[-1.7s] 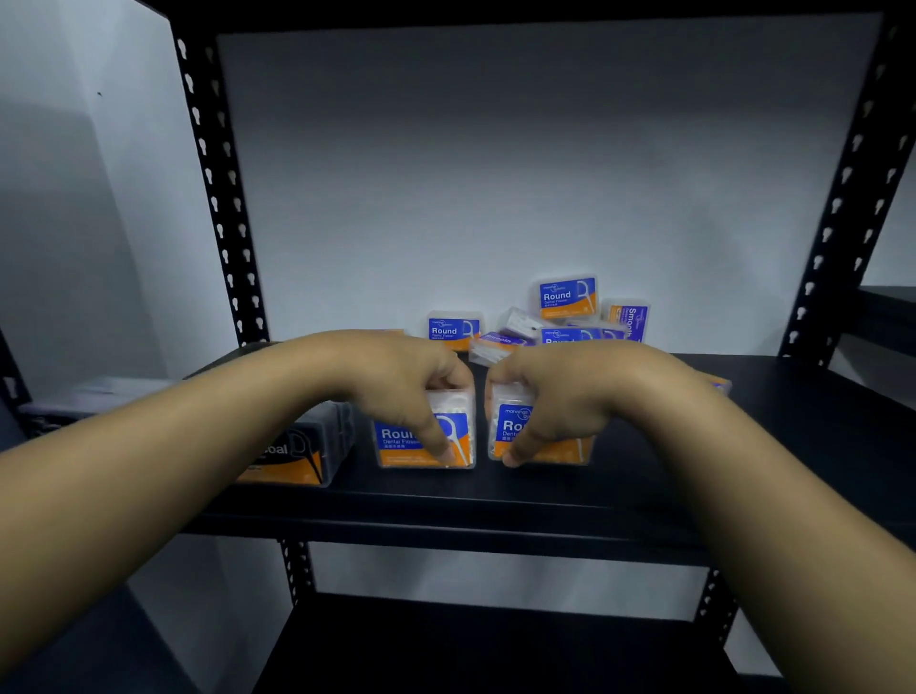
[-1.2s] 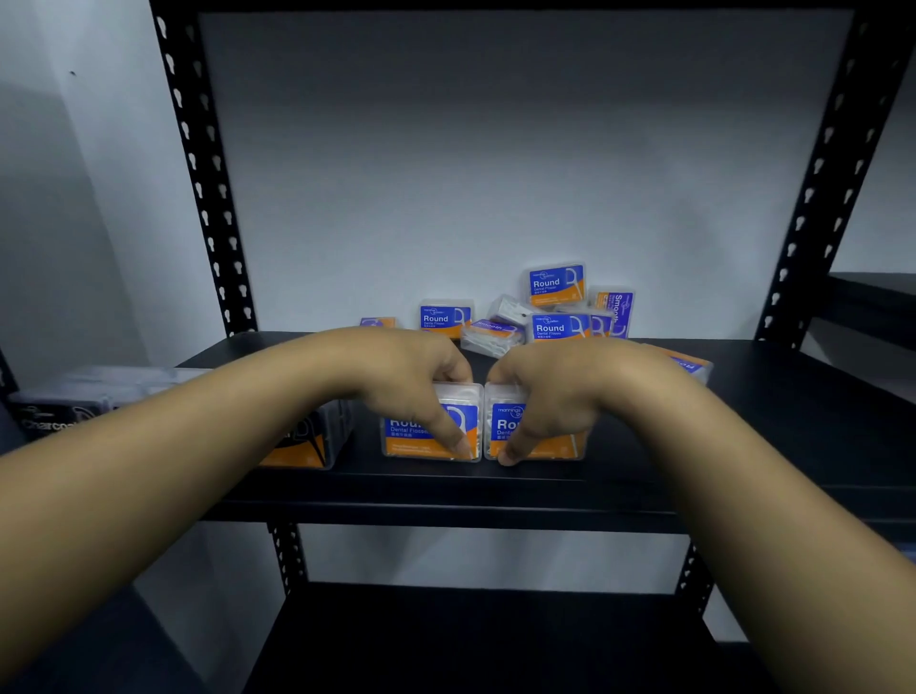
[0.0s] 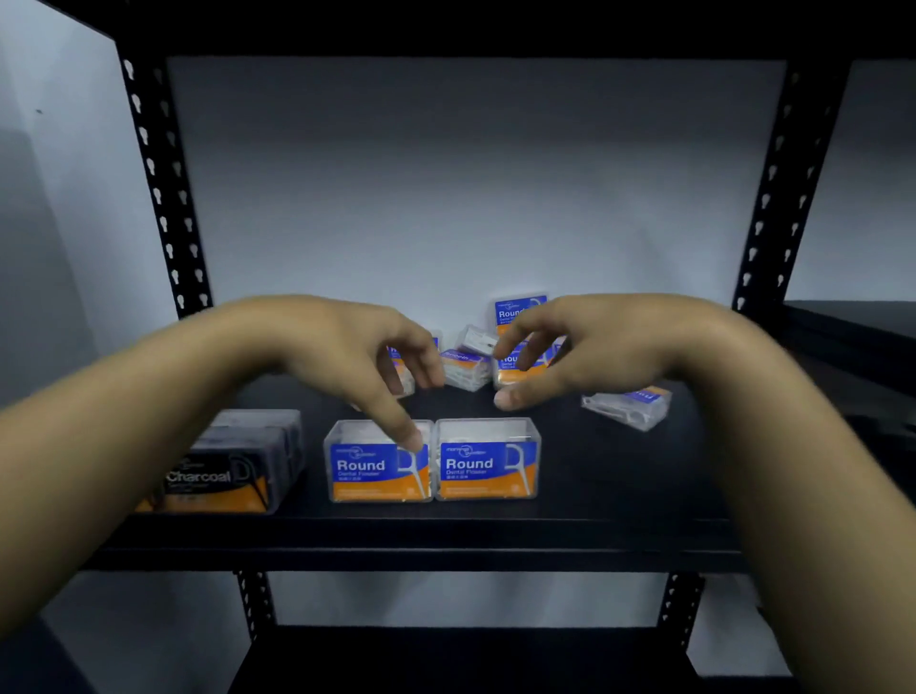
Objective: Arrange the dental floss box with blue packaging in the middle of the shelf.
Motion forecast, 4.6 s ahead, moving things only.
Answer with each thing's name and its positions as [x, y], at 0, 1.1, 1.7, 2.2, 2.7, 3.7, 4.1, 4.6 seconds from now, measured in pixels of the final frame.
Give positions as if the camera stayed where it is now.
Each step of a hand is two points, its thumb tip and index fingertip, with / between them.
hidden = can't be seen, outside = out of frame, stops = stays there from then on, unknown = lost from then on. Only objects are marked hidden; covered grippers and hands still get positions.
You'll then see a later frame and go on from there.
blue Round floss box: [527, 362] [539, 361] [550, 366] [551, 379] [554, 381] [532, 349] [443, 379] [409, 408]
blue Round floss box: [628, 406] [636, 397] [634, 384] [630, 382] [621, 396] [624, 392] [593, 436] [585, 455]
left hand: [419, 450]/[440, 394] [537, 377]/[524, 339] [536, 385]/[530, 348] [532, 409]/[530, 375] [545, 401]/[541, 368] [508, 373]/[517, 350] [430, 394]/[441, 372] [418, 421]/[433, 402]
right hand: [497, 404]/[494, 363] [654, 405]/[587, 380] [619, 421]/[591, 360] [602, 388]/[603, 356] [596, 394]/[576, 373] [599, 431]/[583, 391] [573, 470]/[560, 435] [554, 496]/[532, 452]

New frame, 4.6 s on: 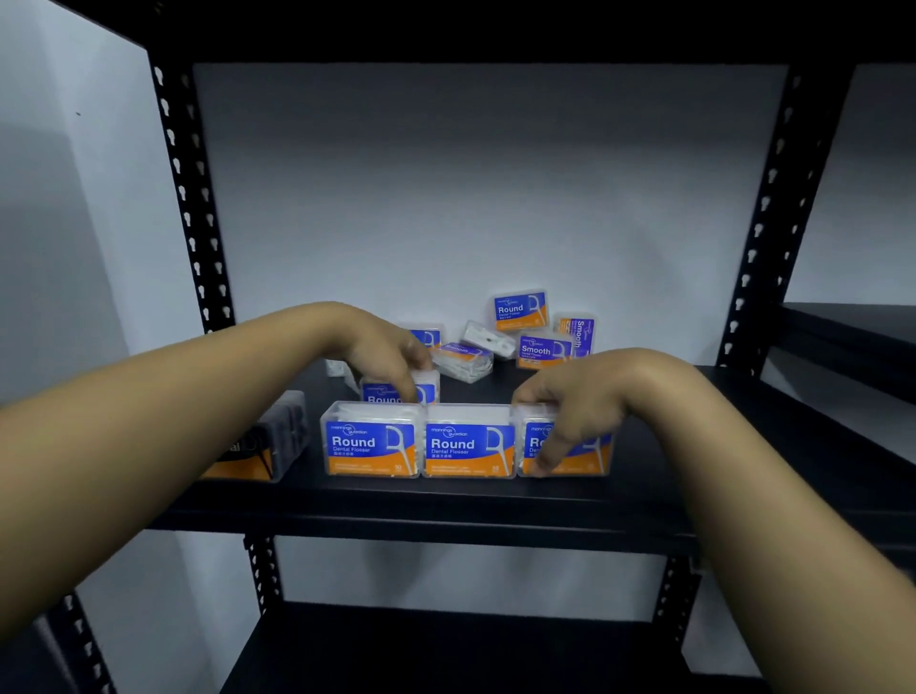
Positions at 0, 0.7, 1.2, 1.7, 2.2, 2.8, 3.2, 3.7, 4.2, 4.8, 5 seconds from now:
blue Round floss box: [399, 389] [373, 408] [373, 408] [373, 408] [373, 396] [389, 394] stops
blue Round floss box: [424, 339] [424, 339] [424, 339] [424, 339] [424, 339] [424, 339] [424, 339] [415, 344] [415, 344] [415, 342] [423, 319]
left hand: [414, 405]/[429, 389] [422, 460]/[430, 414] [420, 458]/[430, 412] [406, 382]/[411, 351] [375, 395]/[391, 378] [429, 334]/[428, 311] [437, 315]/[435, 297] [426, 334]/[429, 310] [429, 349]/[434, 319] [428, 353]/[435, 326] [434, 327]/[450, 304]
right hand: [533, 476]/[517, 436] [506, 455]/[504, 426] [508, 457]/[505, 431] [507, 459]/[504, 431] [505, 462]/[506, 437] [523, 357]/[539, 356] [540, 330]/[542, 310] [512, 323]/[505, 282] [521, 319]/[511, 286] [522, 305]/[517, 271] [519, 302]/[511, 275]

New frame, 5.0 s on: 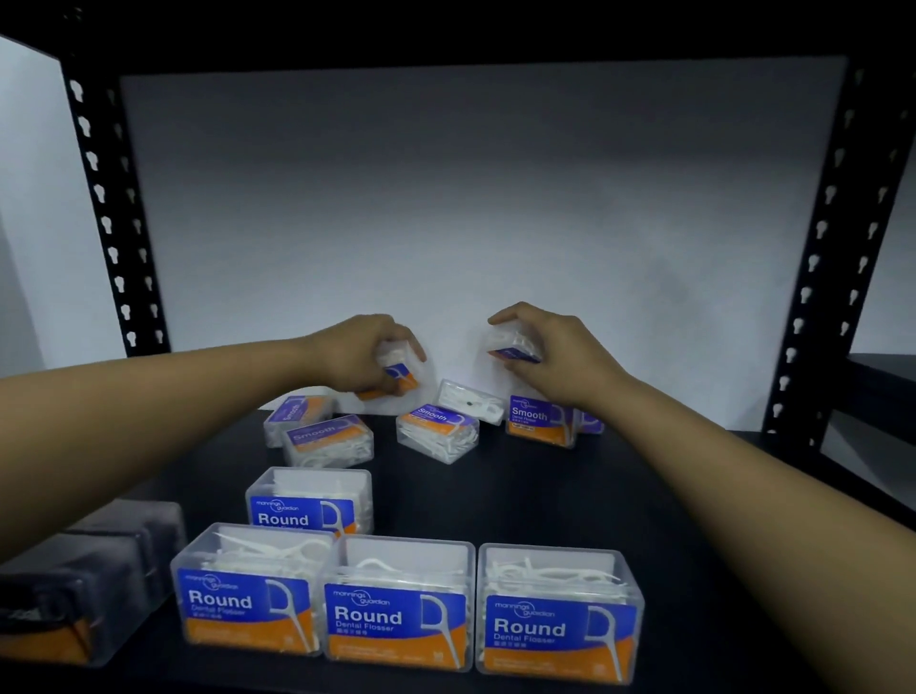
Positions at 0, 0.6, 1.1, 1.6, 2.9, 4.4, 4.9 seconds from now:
blue Round floss box: [255, 592] [255, 592] [255, 592] [255, 592] [255, 592] [280, 621] [287, 641]
blue Round floss box: [558, 615] [558, 615] [558, 615] [558, 615] [558, 615] [538, 659] [522, 672]
blue Round floss box: [392, 372] [423, 393] [423, 492] [418, 493] [429, 491] [412, 530] [402, 535]
blue Round floss box: [518, 348] [529, 377] [553, 497] [528, 497] [537, 504] hidden hidden
left hand: [398, 387]/[420, 356] [438, 418]/[459, 379] [432, 524]/[457, 497] [384, 511]/[419, 471] [359, 495]/[387, 468] [381, 510]/[378, 510] [364, 509]/[346, 521]
right hand: [505, 357]/[494, 323] [518, 398]/[492, 367] [541, 526]/[515, 493] [508, 525]/[484, 487] [483, 508]/[478, 479] [402, 513]/[445, 534] [404, 518]/[469, 562]

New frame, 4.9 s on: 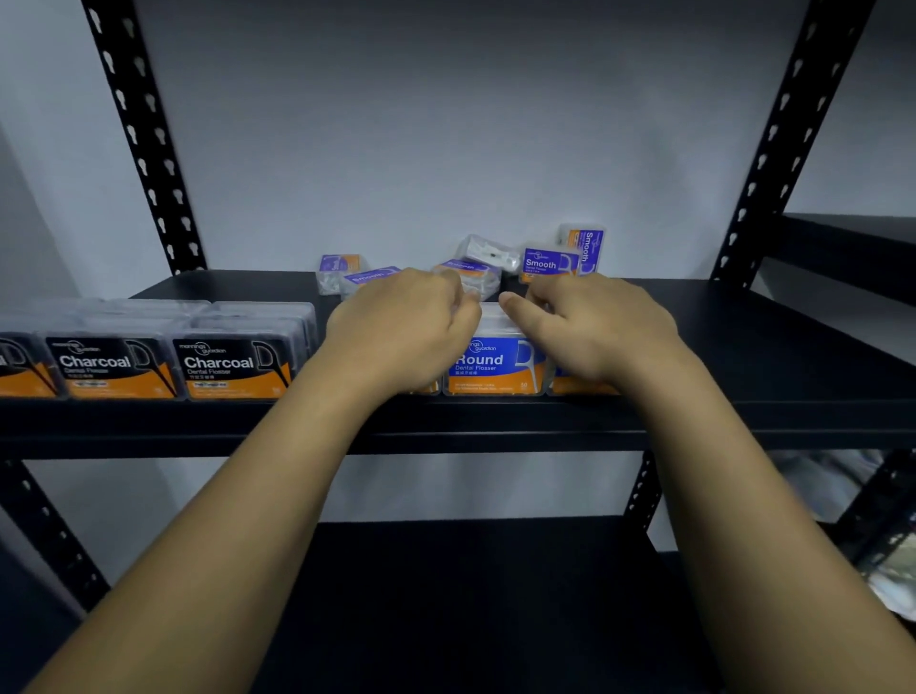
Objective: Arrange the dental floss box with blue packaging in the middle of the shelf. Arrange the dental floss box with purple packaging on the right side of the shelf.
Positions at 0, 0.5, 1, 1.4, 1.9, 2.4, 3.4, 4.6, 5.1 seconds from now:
blue Round floss box: [421, 384] [420, 389] [419, 388] [413, 388] [381, 352] stops
blue Round floss box: [584, 381] [584, 383] [581, 384] [583, 385] [598, 363] stops
purple Smooth floss box: [341, 272] [341, 272] [341, 272] [341, 272] [341, 272] [341, 272] [324, 262] [317, 260] [325, 200]
purple Smooth floss box: [371, 279] [371, 279] [371, 279] [371, 279] [371, 279] [371, 279] [385, 279] [407, 260] [449, 191]
left hand: [474, 290]/[447, 310] [475, 285]/[449, 309] [483, 275]/[450, 306] [471, 287]/[447, 307] [414, 211]/[398, 216] [358, 240]/[334, 241] [344, 275]/[322, 257] [333, 283]/[335, 264] [352, 229]/[362, 197]
right hand: [505, 293]/[542, 328] [504, 295]/[543, 327] [506, 292]/[528, 322] [507, 293]/[526, 320] [511, 234]/[519, 238] [442, 264]/[432, 256] [379, 286]/[356, 264] [408, 289]/[379, 263] [444, 229]/[411, 193]

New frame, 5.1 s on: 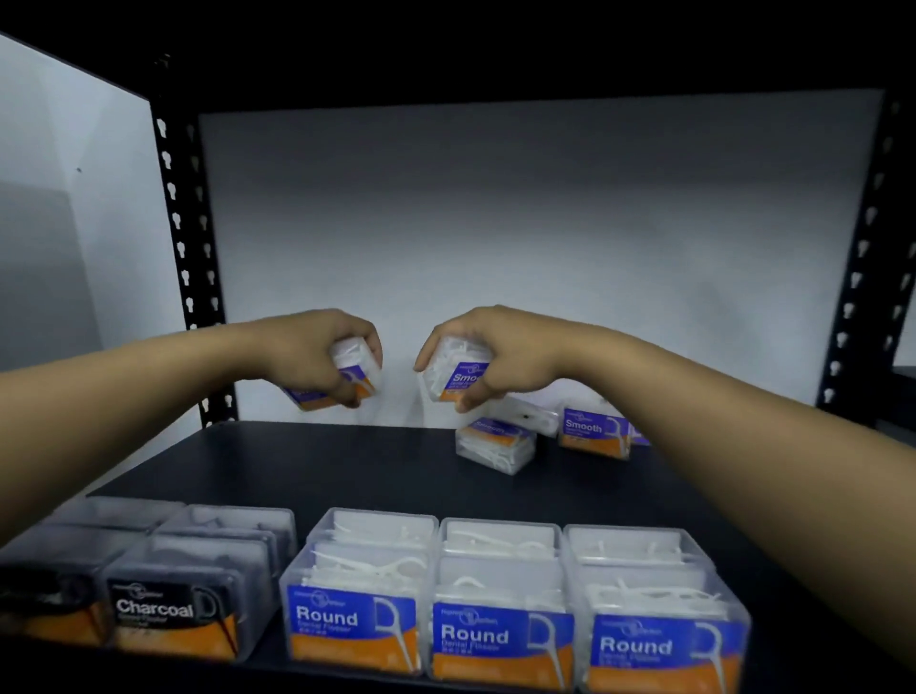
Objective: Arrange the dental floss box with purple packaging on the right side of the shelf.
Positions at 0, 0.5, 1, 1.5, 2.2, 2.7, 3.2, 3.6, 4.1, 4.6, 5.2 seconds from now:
purple Smooth floss box: [335, 376] [445, 364] [691, 408] [815, 565] [797, 592] [814, 596] stops
purple Smooth floss box: [462, 372] [623, 345] [883, 411] outside outside outside stops
purple Smooth floss box: [495, 444] [495, 444] [495, 444] [495, 444] [495, 444] [495, 444] [495, 444] [498, 445] [462, 454] [436, 451] [438, 451]
purple Smooth floss box: [528, 415] [528, 415] [528, 415] [528, 415] [528, 415] [528, 415] [528, 415] [529, 414] [517, 430] [518, 440] [540, 458]
left hand: [360, 407]/[375, 371] [497, 393]/[498, 348] [749, 456]/[717, 413] outside/[840, 567] [899, 672]/[826, 598] [912, 610]/[828, 537] [532, 419]/[514, 392] [537, 436]/[473, 422] [489, 460]/[436, 431] [430, 452]/[441, 426] [441, 478]/[441, 422]
right hand: [460, 408]/[424, 370] [615, 391]/[574, 341] [876, 462]/[815, 409] outside/[910, 549] outside/[871, 575] outside/[845, 493] [648, 429]/[633, 399] [549, 427]/[535, 384] [521, 451]/[511, 402] [518, 463]/[498, 409] [542, 492]/[520, 442]

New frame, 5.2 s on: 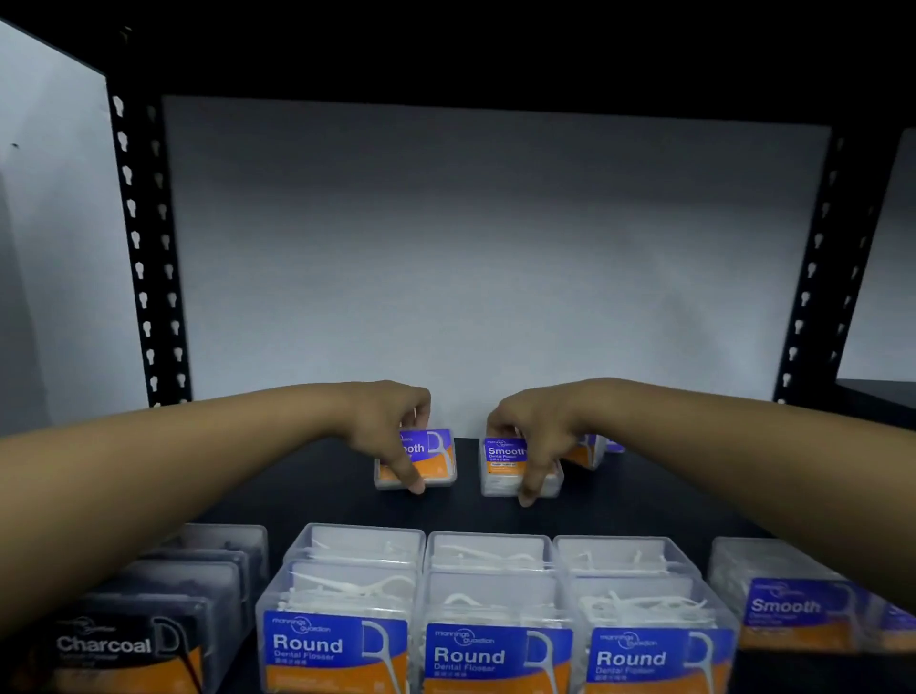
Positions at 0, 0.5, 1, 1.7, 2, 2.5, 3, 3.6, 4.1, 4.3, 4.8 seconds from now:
purple Smooth floss box: [415, 459] [422, 471] [464, 410] [691, 409] [761, 448] [692, 496] [688, 500] [705, 507] stops
purple Smooth floss box: [520, 467] [520, 469] [580, 424] [880, 395] outside outside outside outside stops
purple Smooth floss box: [582, 452] [582, 452] [582, 452] [582, 452] [582, 452] [582, 452] [582, 452] [582, 452] [582, 452] [582, 452] [579, 433]
left hand: [421, 488]/[420, 429] [441, 503]/[444, 472] [487, 441]/[489, 413] [722, 431]/[716, 404] [789, 476]/[785, 441] [723, 533]/[713, 497] [723, 535]/[706, 500] [746, 518]/[716, 483] [598, 425]/[579, 396] [574, 429]/[561, 393] [570, 436]/[569, 394]
right hand: [523, 501]/[500, 450] [519, 497]/[500, 462] [583, 448]/[540, 426] [881, 432]/[822, 401] outside outside outside outside [724, 434]/[697, 395] [660, 416]/[642, 379] [621, 428]/[598, 381]

